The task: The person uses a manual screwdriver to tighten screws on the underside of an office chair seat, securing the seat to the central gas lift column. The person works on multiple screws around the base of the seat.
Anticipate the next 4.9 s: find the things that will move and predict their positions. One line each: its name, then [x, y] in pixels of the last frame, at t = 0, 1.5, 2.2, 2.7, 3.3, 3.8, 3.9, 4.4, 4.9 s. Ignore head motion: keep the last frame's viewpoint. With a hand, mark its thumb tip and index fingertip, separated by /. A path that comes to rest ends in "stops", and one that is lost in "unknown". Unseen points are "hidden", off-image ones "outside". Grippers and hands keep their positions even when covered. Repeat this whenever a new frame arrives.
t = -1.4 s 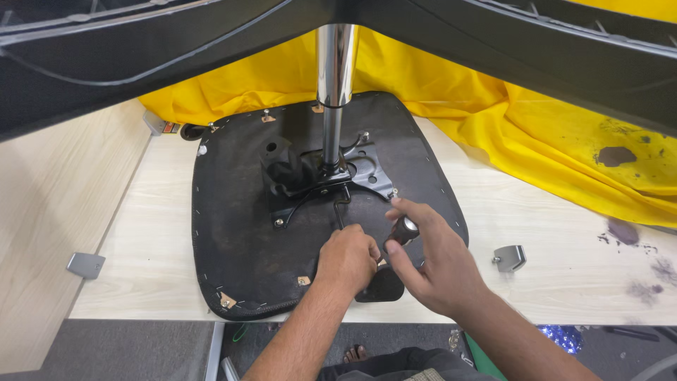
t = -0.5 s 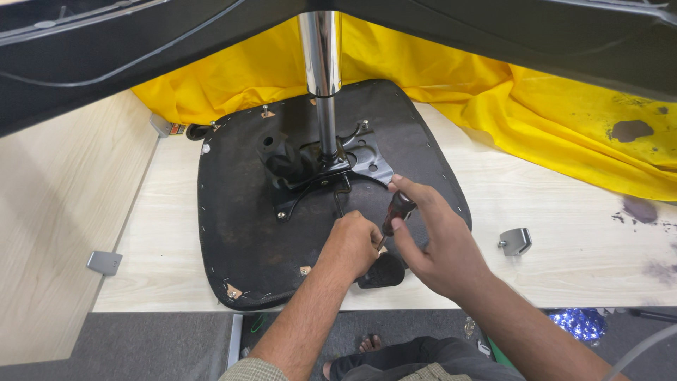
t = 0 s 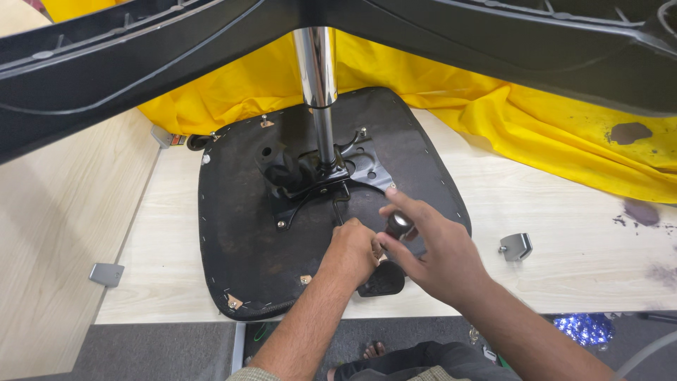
left hand: [378, 260]/[378, 255] [376, 262]/[384, 255] [376, 267]/[369, 261] [372, 263]/[377, 230] [374, 265]/[378, 241] [373, 266]/[377, 247] [374, 265]/[378, 248] [369, 272]/[375, 254] [370, 268]/[374, 253]
right hand: [384, 243]/[390, 188] [400, 236]/[401, 186] [395, 231]/[402, 187] [390, 234]/[410, 184] [386, 243]/[398, 200] [387, 240]/[394, 193] [387, 240]/[395, 199] [382, 236]/[393, 196] [383, 236]/[385, 195]

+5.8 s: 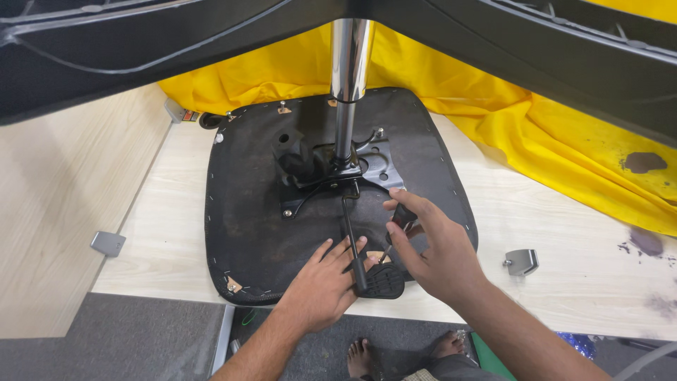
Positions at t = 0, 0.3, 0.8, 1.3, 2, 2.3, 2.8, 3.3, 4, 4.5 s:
left hand: [362, 290]/[372, 259] [359, 296]/[375, 269] [356, 314]/[388, 265] [356, 314]/[387, 260] [357, 298]/[391, 263] stops
right hand: [392, 233]/[396, 191] [397, 234]/[401, 188] [387, 235]/[399, 191] [387, 227]/[388, 180] [387, 228]/[392, 180] [383, 229]/[389, 191] stops

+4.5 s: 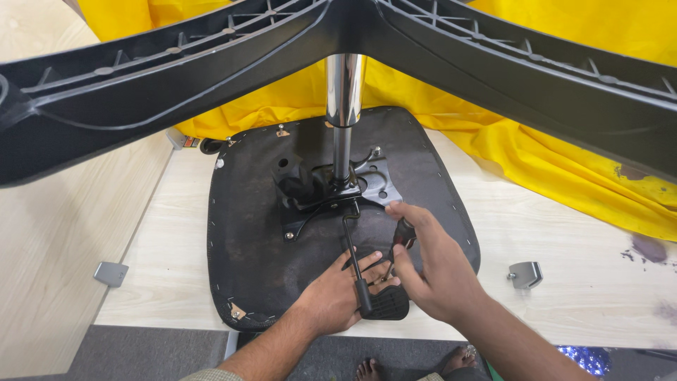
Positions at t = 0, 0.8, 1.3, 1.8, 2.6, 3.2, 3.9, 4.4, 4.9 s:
right hand: [395, 249]/[398, 210] [399, 247]/[407, 208] [387, 252]/[396, 210] [385, 249]/[402, 213] [390, 250]/[393, 206] [392, 253]/[403, 210] [396, 261]/[391, 219] [380, 249]/[395, 214] [388, 251]/[395, 204]

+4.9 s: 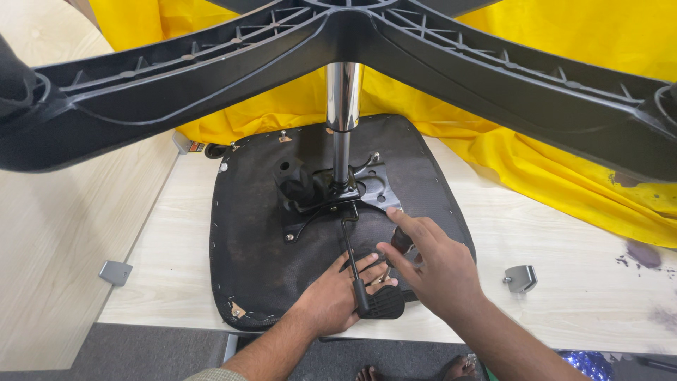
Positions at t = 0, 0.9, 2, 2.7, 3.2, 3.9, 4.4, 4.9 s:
right hand: [385, 252]/[392, 206] [386, 249]/[392, 200] [390, 246]/[390, 206] [386, 249]/[386, 207] [386, 248]/[391, 208] [393, 248]/[389, 207] [385, 246]/[406, 192] [381, 254]/[394, 211]

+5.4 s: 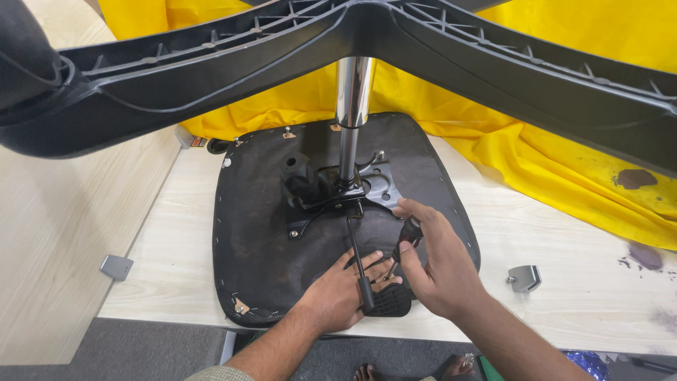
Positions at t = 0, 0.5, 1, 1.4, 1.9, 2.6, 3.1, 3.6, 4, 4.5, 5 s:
right hand: [401, 242]/[403, 202] [392, 242]/[395, 199] [391, 245]/[395, 209] [395, 246]/[397, 207] [400, 234]/[392, 195] [388, 244]/[396, 202] [392, 252]/[399, 206] [391, 243]/[391, 203] [394, 246]/[391, 208] [390, 244]/[402, 197] [393, 249]/[392, 211]

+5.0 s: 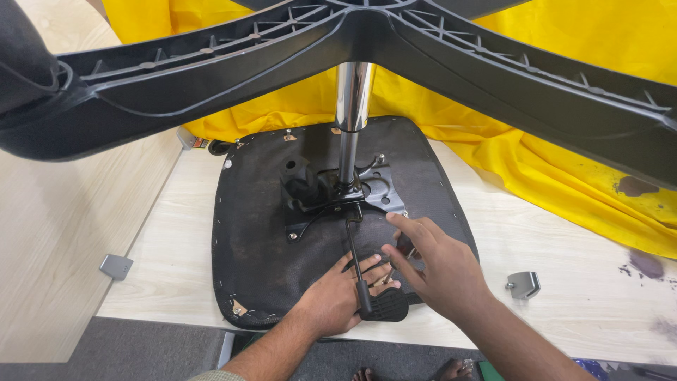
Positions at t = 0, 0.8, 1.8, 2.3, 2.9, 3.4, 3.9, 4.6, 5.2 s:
right hand: [392, 255]/[392, 217] [386, 253]/[393, 218] [388, 255]/[392, 211] [392, 250]/[398, 209] [400, 251]/[400, 203] [390, 254]/[399, 206] [405, 255]/[417, 211] [398, 253]/[414, 214] [396, 253]/[406, 202]

